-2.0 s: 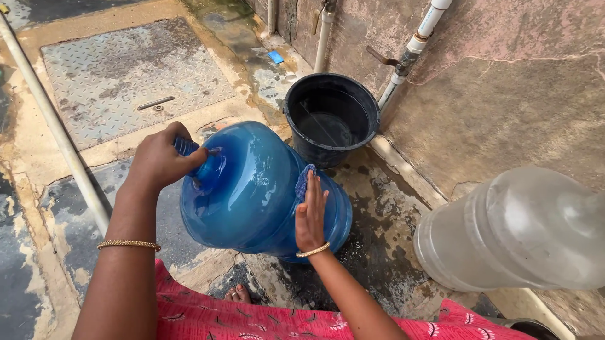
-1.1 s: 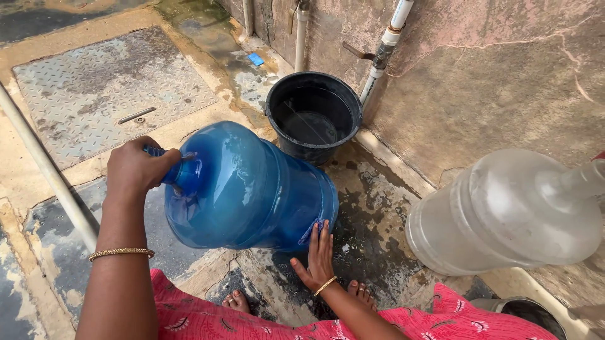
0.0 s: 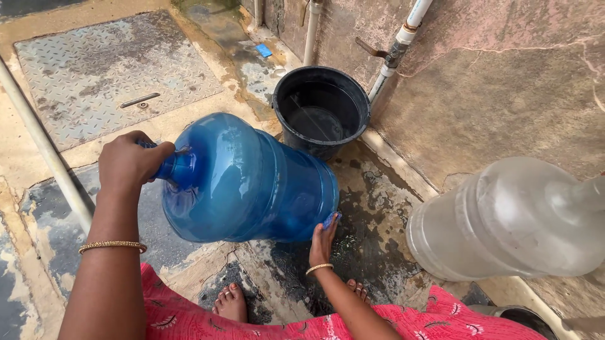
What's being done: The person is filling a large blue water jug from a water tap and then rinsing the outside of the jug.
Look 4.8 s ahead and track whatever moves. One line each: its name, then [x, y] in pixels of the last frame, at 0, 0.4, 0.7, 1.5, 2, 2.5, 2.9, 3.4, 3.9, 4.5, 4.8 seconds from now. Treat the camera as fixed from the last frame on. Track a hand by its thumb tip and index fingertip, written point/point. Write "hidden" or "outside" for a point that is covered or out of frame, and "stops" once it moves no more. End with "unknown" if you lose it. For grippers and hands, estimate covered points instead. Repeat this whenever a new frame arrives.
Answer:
large blue water jug: [250, 183] [251, 186] [246, 179] [241, 179] [222, 189] [222, 188] [229, 186] [232, 198] [226, 191] [228, 192] [231, 195]
blue scrubbing pad: [331, 220] [343, 185] [281, 213] [295, 153] [285, 157] [216, 212] [200, 210] [208, 172] [253, 187] [256, 237] [303, 178]
left hand: [170, 148]/[151, 149] [172, 148]/[153, 145] [168, 145]/[148, 153] [198, 161]/[181, 139] [192, 150]/[175, 138] [193, 143]/[179, 137] [195, 142]/[182, 139] [176, 136]/[176, 140] [170, 141]/[158, 142] [174, 150]/[161, 142] [179, 151]/[166, 142]
right hand: [317, 224]/[333, 212] [347, 190]/[344, 185] [261, 246]/[287, 206] [313, 170]/[297, 145] [294, 179]/[288, 150] [208, 259]/[213, 203] [196, 270]/[198, 199] [173, 227]/[201, 168] [230, 234]/[255, 183] [239, 277]/[261, 227] [298, 194]/[299, 188]

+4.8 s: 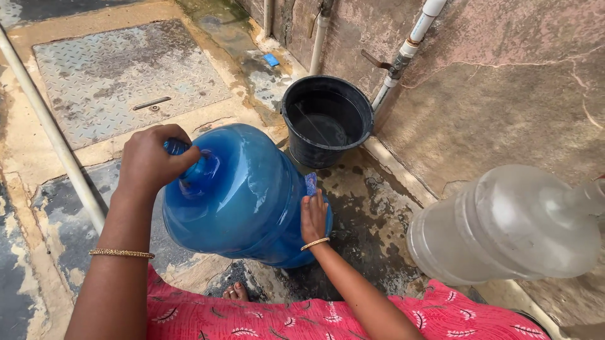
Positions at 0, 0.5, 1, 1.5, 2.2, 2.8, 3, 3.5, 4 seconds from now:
large blue water jug: [246, 196] [248, 195] [255, 193] [259, 192] [258, 185] [253, 178] [245, 183] [238, 187] [237, 189]
blue scrubbing pad: [311, 184] [322, 191] [328, 199] [331, 204] [336, 213] [321, 181] [269, 214] [272, 215] [324, 185]
left hand: [199, 155]/[188, 147] [195, 159]/[184, 151] [201, 153]/[199, 144] [189, 146]/[163, 148] [195, 155]/[170, 141] [200, 154]/[172, 145] [196, 152]/[168, 145] [191, 152]/[168, 143] [189, 153]/[172, 147]
right hand: [306, 199]/[306, 194] [320, 198]/[322, 193] [344, 193]/[335, 199] [346, 209]/[330, 215] [317, 218]/[338, 210] [328, 189]/[321, 175] [249, 264]/[270, 215] [249, 257]/[271, 213] [314, 187]/[325, 183]

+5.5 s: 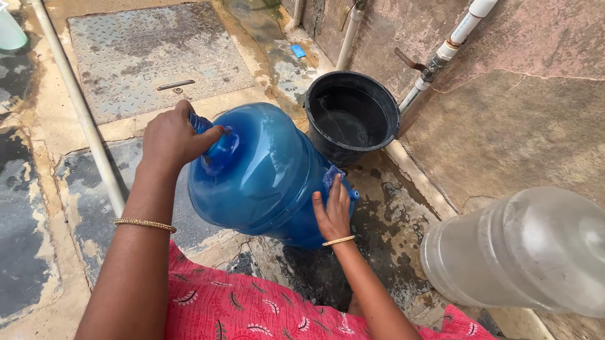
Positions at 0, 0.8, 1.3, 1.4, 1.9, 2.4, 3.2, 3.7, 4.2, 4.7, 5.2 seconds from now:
large blue water jug: [269, 175] [262, 176] [259, 169] [257, 173] [267, 172] [272, 176] [274, 198] [273, 197] [267, 174] [270, 179] [268, 189]
blue scrubbing pad: [332, 177] [323, 179] [339, 193] [337, 212] [345, 208] [352, 205] [348, 204] [355, 220] [344, 222] [352, 239] [334, 219]
left hand: [222, 133]/[187, 121] [223, 134]/[201, 119] [218, 131]/[196, 118] [218, 131]/[195, 116] [218, 135]/[195, 121] [224, 138]/[191, 114] [228, 151]/[218, 132] [224, 149]/[212, 131] [207, 128]/[183, 128] [213, 132]/[189, 127] [204, 133]/[183, 135]
right hand: [314, 194]/[341, 175] [302, 203]/[326, 177] [319, 210]/[341, 196] [317, 215]/[338, 204] [359, 214]/[342, 216] [349, 205]/[352, 205] [346, 208]/[345, 208] [361, 212]/[354, 215] [325, 232]/[342, 220] [367, 207]/[350, 215] [361, 217]/[352, 224]

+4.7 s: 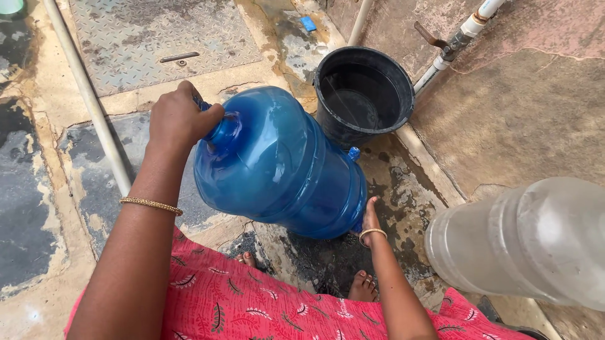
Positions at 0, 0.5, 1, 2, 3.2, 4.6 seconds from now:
large blue water jug: [279, 162] [276, 173] [278, 171] [282, 158] [425, 35] [352, 66]
blue scrubbing pad: [358, 227] [343, 207] [318, 176] [321, 179] [370, 217] [370, 217]
left hand: [219, 110]/[194, 103] [210, 111]/[188, 112] [226, 114]/[185, 117] [234, 116]/[195, 102] [213, 119]/[234, 111] [252, 144]/[274, 130]
right hand: [376, 195]/[358, 203] [369, 205]/[359, 211] [317, 198]/[323, 165] [316, 198]/[332, 176] outside unknown

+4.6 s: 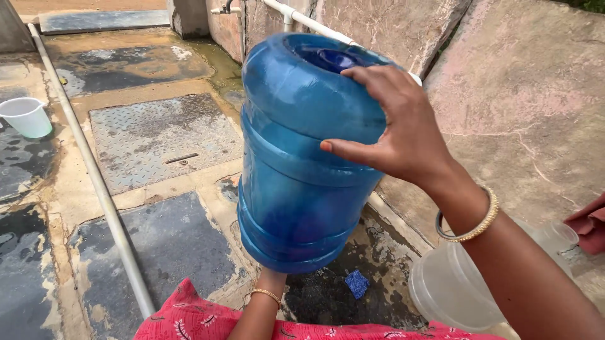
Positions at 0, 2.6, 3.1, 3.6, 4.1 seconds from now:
large blue water jug: [312, 156] outside [278, 149] [226, 153] [219, 148]
left hand: [248, 218]/[264, 207] [452, 211]/[483, 211] [208, 97]/[198, 90] [249, 133]/[244, 122] [246, 134]/[243, 126]
right hand: [328, 148]/[352, 68] outside [350, 227]/[346, 227] [332, 210]/[330, 204] [321, 213]/[323, 212]

